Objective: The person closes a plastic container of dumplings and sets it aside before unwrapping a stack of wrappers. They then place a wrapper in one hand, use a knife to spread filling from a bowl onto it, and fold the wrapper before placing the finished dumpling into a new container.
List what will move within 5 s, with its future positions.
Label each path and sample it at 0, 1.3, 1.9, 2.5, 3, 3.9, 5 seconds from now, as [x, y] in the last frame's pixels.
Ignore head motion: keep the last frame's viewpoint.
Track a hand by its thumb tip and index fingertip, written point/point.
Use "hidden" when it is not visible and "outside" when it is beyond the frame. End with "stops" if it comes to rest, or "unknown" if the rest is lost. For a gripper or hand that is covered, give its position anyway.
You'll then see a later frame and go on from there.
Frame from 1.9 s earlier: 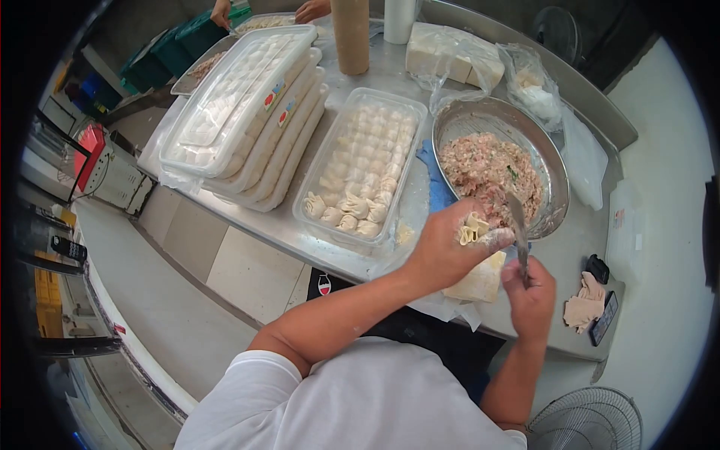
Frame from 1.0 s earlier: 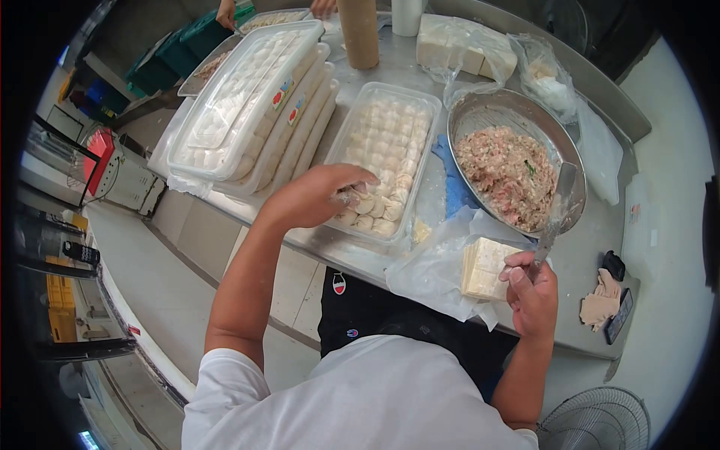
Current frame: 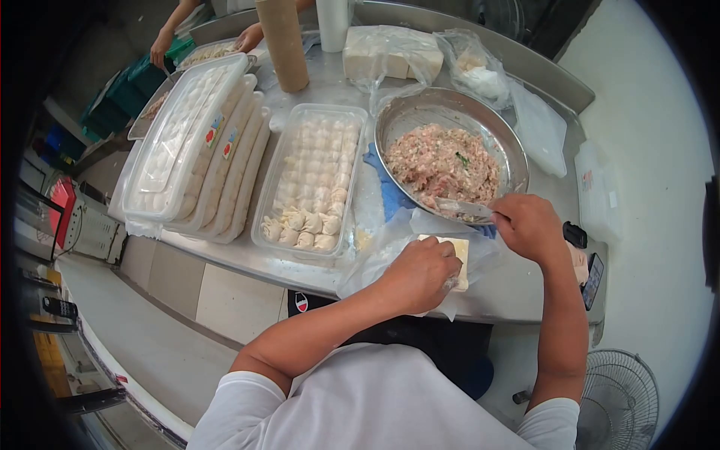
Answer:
metal spreading knife: [470, 209] [451, 233] [469, 210] [435, 213] [464, 233] [481, 201] [463, 209]
dumpling wrapper with filling: [450, 256] [396, 210] [372, 204] [394, 196] [397, 210] [272, 211] [297, 218]
dumpling wrapper with filling: hidden [440, 264] [440, 264] [440, 264] [440, 264] [440, 264] [452, 252]
left hand: [444, 283]/[450, 269] [381, 193]/[397, 184] [350, 185]/[368, 172] [356, 174]/[390, 161] [408, 215]/[402, 198] [276, 219]/[281, 205] [445, 286]/[457, 271]
right hand: [502, 214]/[503, 212] [493, 261]/[487, 244] [510, 214]/[508, 213] [482, 242]/[475, 223] [498, 257]/[495, 239] [442, 255]/[437, 241] [495, 224]/[492, 222]

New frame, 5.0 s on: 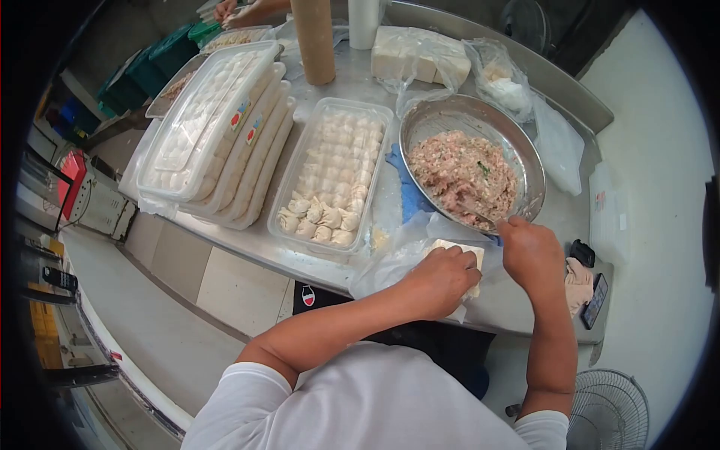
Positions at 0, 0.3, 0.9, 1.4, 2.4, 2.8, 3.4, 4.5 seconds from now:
metal spreading knife: [481, 217] [485, 216] [470, 229] [458, 231] [548, 228] [503, 211] [503, 214] [517, 210]
dumpling wrapper with filling: [466, 259] [467, 260] [434, 219] [422, 208] [476, 238] [391, 218] hidden [350, 200]
left hand: [457, 292]/[470, 278] [462, 288]/[469, 279] [411, 187]/[441, 187] [403, 182]/[432, 181] [491, 233]/[500, 224] [386, 225]/[398, 210] [357, 200]/[371, 183] [445, 226]/[449, 231]
right hand: [511, 236]/[508, 233] [514, 227]/[513, 221] [512, 252]/[508, 237] [499, 259]/[496, 244] [487, 249]/[479, 233] [465, 261]/[460, 248] [519, 248]/[514, 230] [526, 230]/[527, 222]

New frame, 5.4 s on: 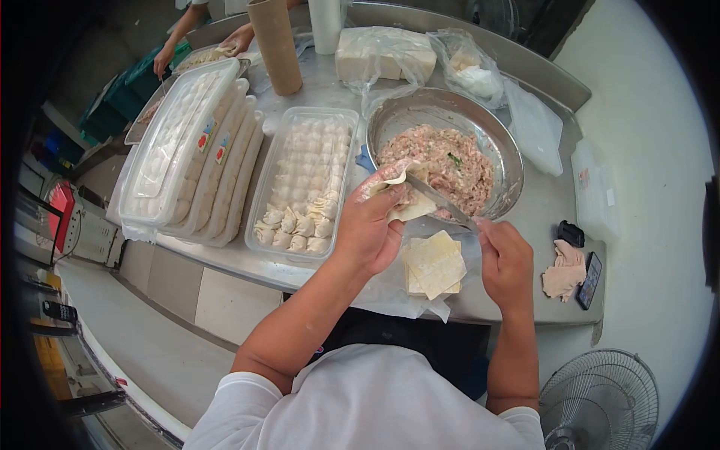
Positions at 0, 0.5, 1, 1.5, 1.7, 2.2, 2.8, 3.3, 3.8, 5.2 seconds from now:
metal spreading knife: [443, 202] [481, 183] [449, 213] [470, 213] [486, 234] [453, 210] [483, 206] [477, 208] [462, 201] [457, 243]
dumpling wrapper with filling: [405, 196] [373, 183] [400, 197] [399, 206] [423, 229] [365, 242] [305, 203] hidden hidden hidden
dumpling wrapper with filling: [436, 263] [436, 263] [436, 263] [436, 263] [436, 263] [436, 263] [436, 263] [447, 258] [448, 262] [422, 219]
left hand: [403, 181]/[410, 159] [344, 159]/[365, 153] [385, 186]/[399, 179] [420, 213]/[407, 198] [447, 221]/[447, 215] [366, 255]/[377, 236] [303, 210]/[317, 193] [432, 291]/[447, 272] [439, 280]/[440, 272] [415, 215]/[413, 206]
right hand: [484, 235]/[479, 221] [518, 213]/[510, 196] [497, 245]/[492, 223] [500, 251]/[503, 235] [440, 260]/[442, 248] [415, 271]/[410, 254] [486, 253]/[480, 243] [498, 227]/[495, 226] [497, 206]/[496, 205] [464, 274]/[463, 262]

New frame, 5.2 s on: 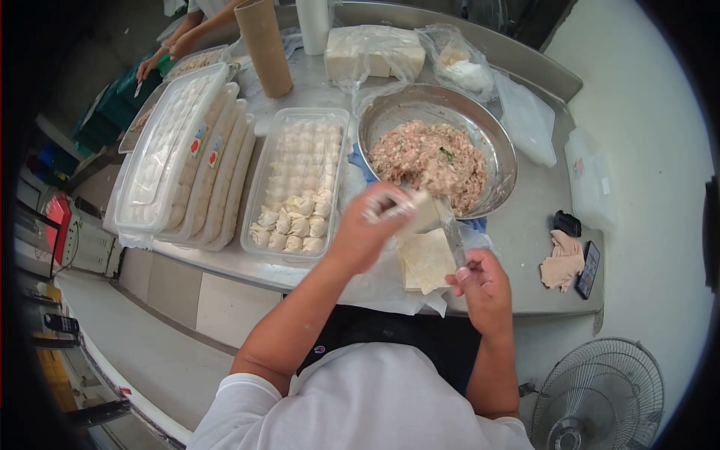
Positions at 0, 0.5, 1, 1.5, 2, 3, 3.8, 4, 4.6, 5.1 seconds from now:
metal spreading knife: [452, 236] [421, 193] [443, 197] [426, 209] [434, 189] [431, 225] [497, 205] [491, 206] [463, 203] [452, 194]
dumpling wrapper with filling: [416, 214] [313, 183] [390, 188] [397, 186] [386, 178] [395, 203] [421, 221] [417, 245] [274, 202] [288, 206]
left hand: [408, 211]/[406, 201] [285, 173]/[305, 156] [357, 169]/[385, 158] [368, 167]/[398, 163] [354, 160]/[382, 154] [403, 219]/[395, 184] [436, 210]/[451, 203] [416, 244]/[429, 214] [278, 209]/[283, 193] [279, 208]/[298, 190]
right hand: [460, 268]/[459, 256] [455, 199]/[449, 197] [477, 227]/[472, 209] [471, 236]/[462, 218] [479, 216]/[467, 200] [481, 250]/[471, 233] [433, 246]/[427, 229] [433, 242]/[430, 226] [442, 255]/[439, 245] [491, 229]/[483, 212]

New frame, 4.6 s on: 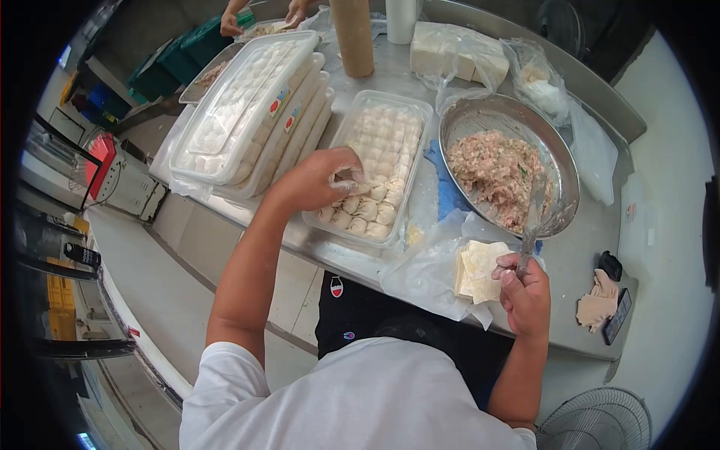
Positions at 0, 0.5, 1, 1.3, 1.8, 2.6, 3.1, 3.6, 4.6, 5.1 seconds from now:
metal spreading knife: [532, 223] [522, 212] [500, 213] [537, 216] [495, 231] [508, 248] [566, 223] [537, 220] [485, 185] [487, 186]
dumpling wrapper with filling: [348, 180] [361, 187] hidden hidden hidden hidden hidden hidden hidden hidden
dumpling wrapper with filling: [484, 271] [484, 271] [502, 264] [476, 233] [459, 197] [466, 225] [496, 232] [342, 177] hidden hidden
left hand: [350, 188]/[359, 173] [350, 187]/[373, 174] [493, 293]/[502, 279] [460, 211]/[471, 207] [445, 171]/[470, 169] [476, 230]/[473, 199] [506, 227]/[518, 210] [342, 182]/[354, 165] [490, 300]/[505, 283] [495, 289]/[500, 278]
right hand: [503, 269]/[501, 258] [551, 254]/[547, 236] [530, 229]/[528, 223] [549, 237]/[549, 225] [531, 264]/[528, 245] [550, 279]/[547, 262] [504, 247]/[494, 234] [494, 266]/[485, 246] [517, 205]/[509, 199] [518, 200]/[510, 190]

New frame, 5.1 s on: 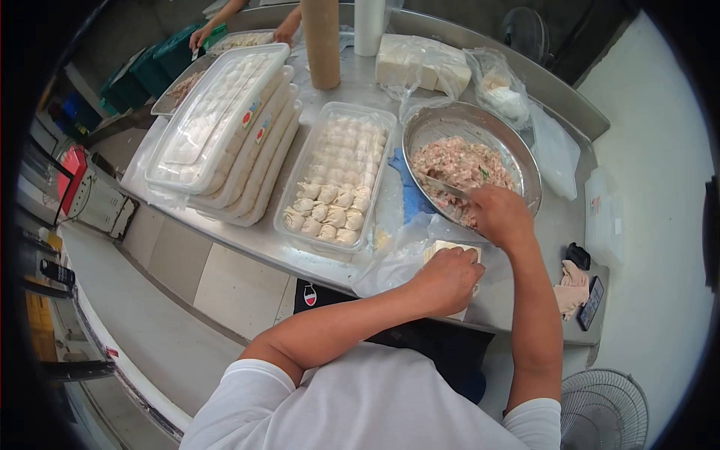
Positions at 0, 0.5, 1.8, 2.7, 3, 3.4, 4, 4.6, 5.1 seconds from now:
metal spreading knife: [450, 189] [463, 204] [459, 236] [493, 235] [532, 238] [503, 232] [500, 216] [457, 196] [445, 182]
dumpling wrapper with filling: [461, 261] [440, 238] [418, 218] [422, 213] [463, 246] [395, 213] [360, 186] stops
dumpling wrapper: hidden [455, 269] [455, 269] [455, 269] [455, 269] [455, 269] [455, 269] [467, 265] [420, 224]
left hand: [465, 285]/[469, 274] [429, 225]/[436, 224] [396, 192]/[421, 191] [443, 215]/[436, 205] [478, 246]/[490, 238] [392, 218]/[401, 204] [355, 193]/[370, 175] [464, 285]/[467, 275] [397, 201]/[415, 195]
right hand: [481, 200]/[473, 191] [489, 212]/[488, 207] [494, 259]/[487, 244] [499, 271]/[506, 263] [469, 262]/[464, 246] [461, 270]/[458, 255] [497, 255]/[495, 246] [486, 210]/[477, 197] [471, 198]/[466, 193]

